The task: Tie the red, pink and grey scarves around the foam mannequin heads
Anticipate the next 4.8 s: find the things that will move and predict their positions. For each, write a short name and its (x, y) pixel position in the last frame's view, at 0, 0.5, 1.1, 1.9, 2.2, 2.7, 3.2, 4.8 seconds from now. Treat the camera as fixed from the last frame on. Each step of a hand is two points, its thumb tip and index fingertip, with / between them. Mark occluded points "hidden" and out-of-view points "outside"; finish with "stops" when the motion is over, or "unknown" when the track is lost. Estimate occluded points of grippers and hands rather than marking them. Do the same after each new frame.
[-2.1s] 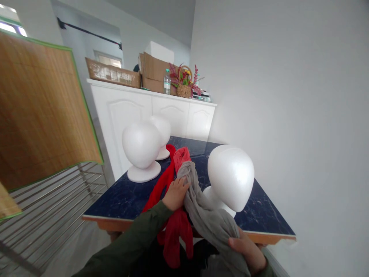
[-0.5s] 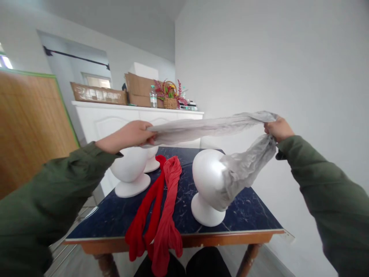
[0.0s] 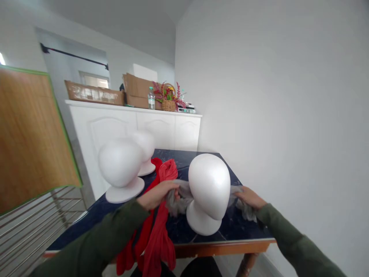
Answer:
grey scarf: (182, 196) (230, 234) (202, 260) (192, 265) (193, 251) (211, 233) (229, 191) (233, 181)
white foam mannequin head: (208, 189) (208, 189) (208, 189) (208, 189) (208, 189) (207, 182) (231, 150) (226, 153)
left hand: (181, 185)/(181, 191) (208, 235)/(211, 229) unknown
right hand: (234, 191)/(236, 193) (209, 237)/(207, 222) (210, 232)/(215, 243) (212, 221)/(210, 227) (212, 221)/(212, 229) (220, 211)/(216, 206) (234, 168)/(231, 169) (211, 214)/(207, 211)

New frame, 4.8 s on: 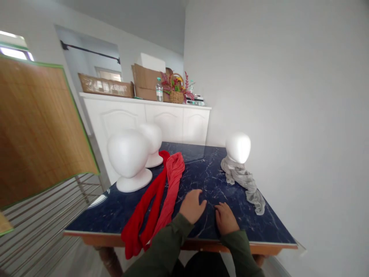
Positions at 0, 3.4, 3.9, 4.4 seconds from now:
pink scarf: (172, 189) (212, 170) (220, 206) (210, 217)
right hand: (218, 211)/(214, 207) (258, 177)/(250, 167) (215, 158)/(216, 161) (222, 205)/(221, 198)

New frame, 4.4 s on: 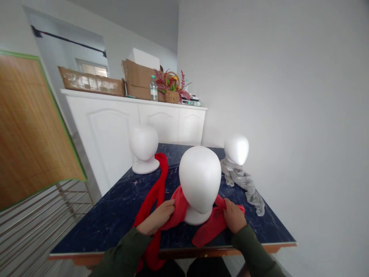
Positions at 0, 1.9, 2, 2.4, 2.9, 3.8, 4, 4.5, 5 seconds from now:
pink scarf: (212, 222) (194, 235) (194, 231) (193, 216) (191, 214) (248, 194) (247, 191) (243, 196) (243, 196)
red scarf: (155, 196) (155, 196) (155, 196) (155, 196) (155, 196) (155, 196) (155, 196) (155, 196) (156, 206)
white foam mannequin head: (199, 182) (196, 182) (200, 182) (197, 179) (197, 179) (259, 172) (259, 169) (260, 172) (260, 172)
left hand: (177, 210)/(181, 212) (185, 220)/(187, 216) (185, 220)/(187, 216) (174, 210)/(174, 209) (167, 204)/(163, 201) (246, 195)/(245, 183) (243, 192)/(239, 180) (214, 239)/(211, 220) (154, 218)/(154, 217)
right hand: (224, 209)/(223, 202) (205, 229)/(205, 228) (206, 228)/(206, 227) (208, 219)/(205, 217) (206, 215)/(207, 211) (255, 202)/(257, 194) (252, 198)/(256, 190) (237, 216)/(239, 209) (196, 223)/(194, 223)

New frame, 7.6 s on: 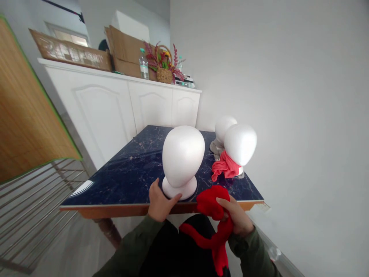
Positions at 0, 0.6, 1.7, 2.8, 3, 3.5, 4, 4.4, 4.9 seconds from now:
red scarf: (216, 215) (190, 217) (142, 205) (199, 190) (195, 196) (178, 208) (176, 207) (177, 202) (177, 201)
left hand: (178, 197)/(160, 182) (165, 211)/(168, 217) (122, 158)/(115, 163) (142, 166)/(144, 179) (158, 198)/(162, 199) (182, 203)/(184, 197) (182, 197)/(182, 189) (174, 189)/(176, 186) (169, 192)/(173, 186)
right hand: (216, 199)/(217, 203) (207, 203)/(208, 209) (204, 243)/(206, 248) (200, 176)/(201, 179) (200, 189)/(201, 183) (176, 196)/(177, 201) (185, 191)/(183, 198) (189, 190)/(189, 192) (189, 195)/(189, 196)

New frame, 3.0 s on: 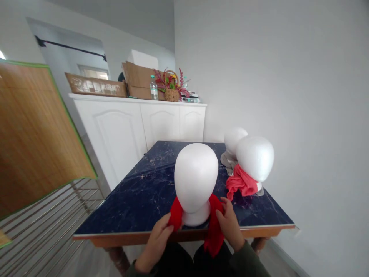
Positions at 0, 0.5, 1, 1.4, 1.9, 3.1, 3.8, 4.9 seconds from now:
red scarf: (213, 222) (196, 237) (195, 236) (195, 228) (194, 228) (203, 221) (259, 235) (269, 236)
white foam mannequin head: (196, 180) (196, 180) (196, 180) (196, 180) (196, 180) (198, 182) (273, 188) (274, 190)
left hand: (173, 223)/(177, 224) (200, 229)/(201, 222) (199, 222)/(198, 211) (189, 211)/(191, 207) (184, 216)/(188, 208) (181, 219)/(177, 209) unknown
right hand: (217, 210)/(217, 202) (192, 219)/(193, 226) (202, 214)/(200, 224) (206, 212)/(206, 215) (206, 218)/(206, 219) (215, 196)/(217, 185) (269, 214)/(270, 203) (285, 244)/(294, 239)

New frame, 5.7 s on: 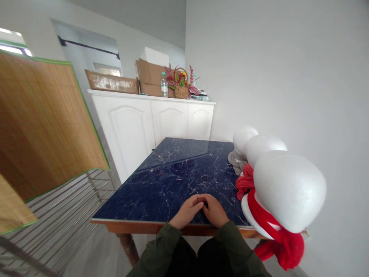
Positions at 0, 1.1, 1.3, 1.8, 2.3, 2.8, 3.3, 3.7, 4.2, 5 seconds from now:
red scarf: (280, 239) (280, 239) (280, 239) (280, 239) (280, 239) (280, 239) (274, 235) (227, 218) (201, 196) (193, 188)
white foam mannequin head: (287, 192) (287, 192) (287, 192) (287, 192) (287, 192) (287, 192) (283, 190) (222, 157) (199, 154) (202, 155)
left hand: (204, 203)/(207, 197) (204, 202)/(207, 198) (204, 202)/(207, 197) (204, 202)/(208, 198) (204, 202)/(207, 198) (215, 212)/(217, 203) (269, 238)/(257, 200) (221, 191)/(212, 174) (198, 181)/(193, 172) (178, 174)/(180, 176)

